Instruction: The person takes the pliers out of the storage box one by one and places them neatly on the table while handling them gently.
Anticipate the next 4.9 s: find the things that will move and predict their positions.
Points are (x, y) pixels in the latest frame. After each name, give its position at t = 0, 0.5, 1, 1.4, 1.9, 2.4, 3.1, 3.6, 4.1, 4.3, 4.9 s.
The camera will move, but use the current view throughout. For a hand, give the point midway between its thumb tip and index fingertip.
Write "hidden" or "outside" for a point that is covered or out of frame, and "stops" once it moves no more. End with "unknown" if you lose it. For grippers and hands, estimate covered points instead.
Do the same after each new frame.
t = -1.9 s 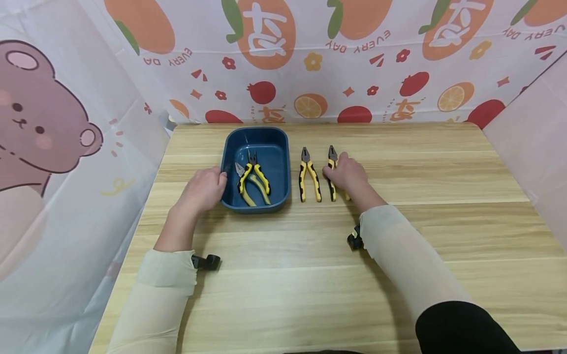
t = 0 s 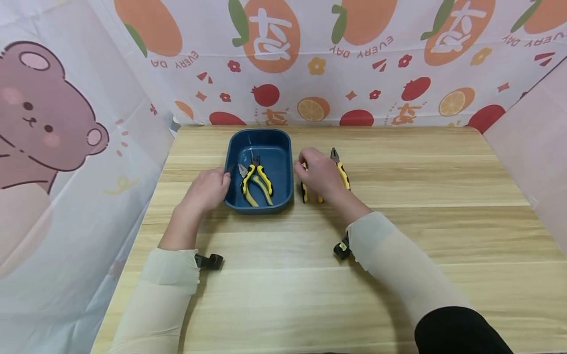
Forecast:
right hand: (284, 163) (253, 169) (243, 171) (238, 173) (228, 179) (228, 180) (242, 178) (244, 181) (244, 177) (241, 176) (237, 171)

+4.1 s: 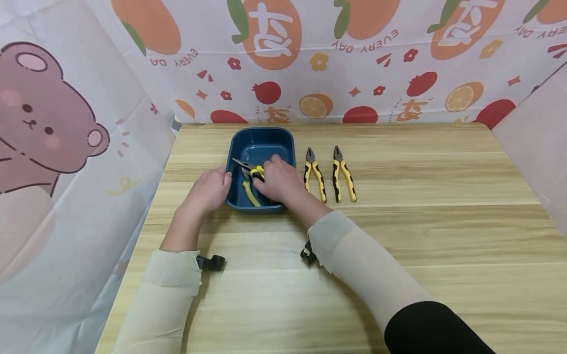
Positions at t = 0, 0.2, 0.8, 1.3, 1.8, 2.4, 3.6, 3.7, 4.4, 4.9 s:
yellow and black needle-nose pliers: (259, 173) (259, 173) (256, 167) (256, 165) (257, 162) (255, 164) (254, 167) (255, 166) (304, 157) (350, 156)
right hand: (245, 176) (243, 176) (238, 170) (239, 170) (238, 168) (238, 167) (234, 171) (234, 170) (284, 154) (335, 156)

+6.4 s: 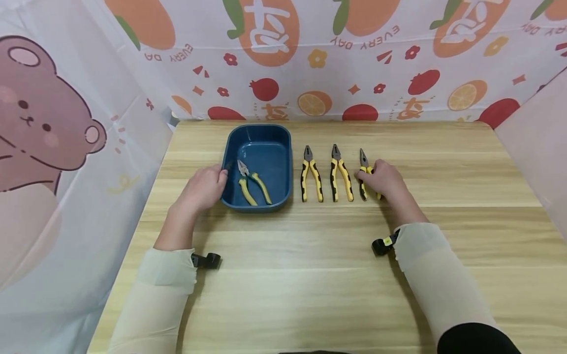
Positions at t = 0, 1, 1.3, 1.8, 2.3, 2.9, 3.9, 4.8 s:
right hand: (351, 175) (356, 173) (356, 173) (356, 172) (356, 172) (357, 167) (278, 162) (230, 175)

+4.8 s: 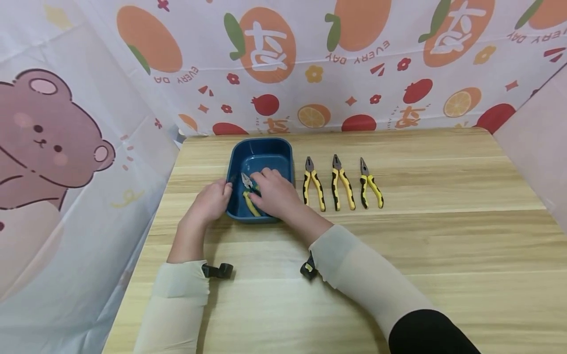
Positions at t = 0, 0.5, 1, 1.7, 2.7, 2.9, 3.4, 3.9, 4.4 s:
right hand: (234, 187) (230, 197) (230, 199) (234, 199) (236, 195) stops

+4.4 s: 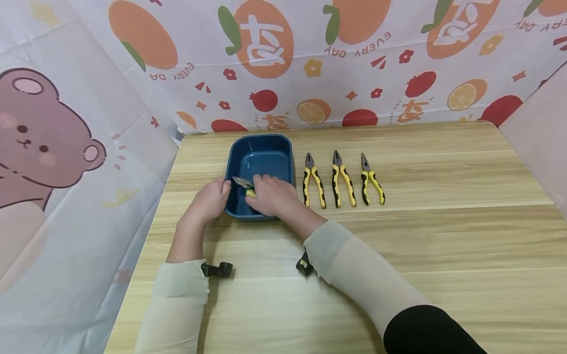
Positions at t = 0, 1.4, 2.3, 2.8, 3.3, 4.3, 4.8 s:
yellow and green pliers: (252, 189) (252, 183) (265, 167) (322, 164) (374, 166) (396, 174) (397, 173)
right hand: (235, 191) (233, 183) (243, 167) (300, 163) (353, 168) (379, 173) (379, 172)

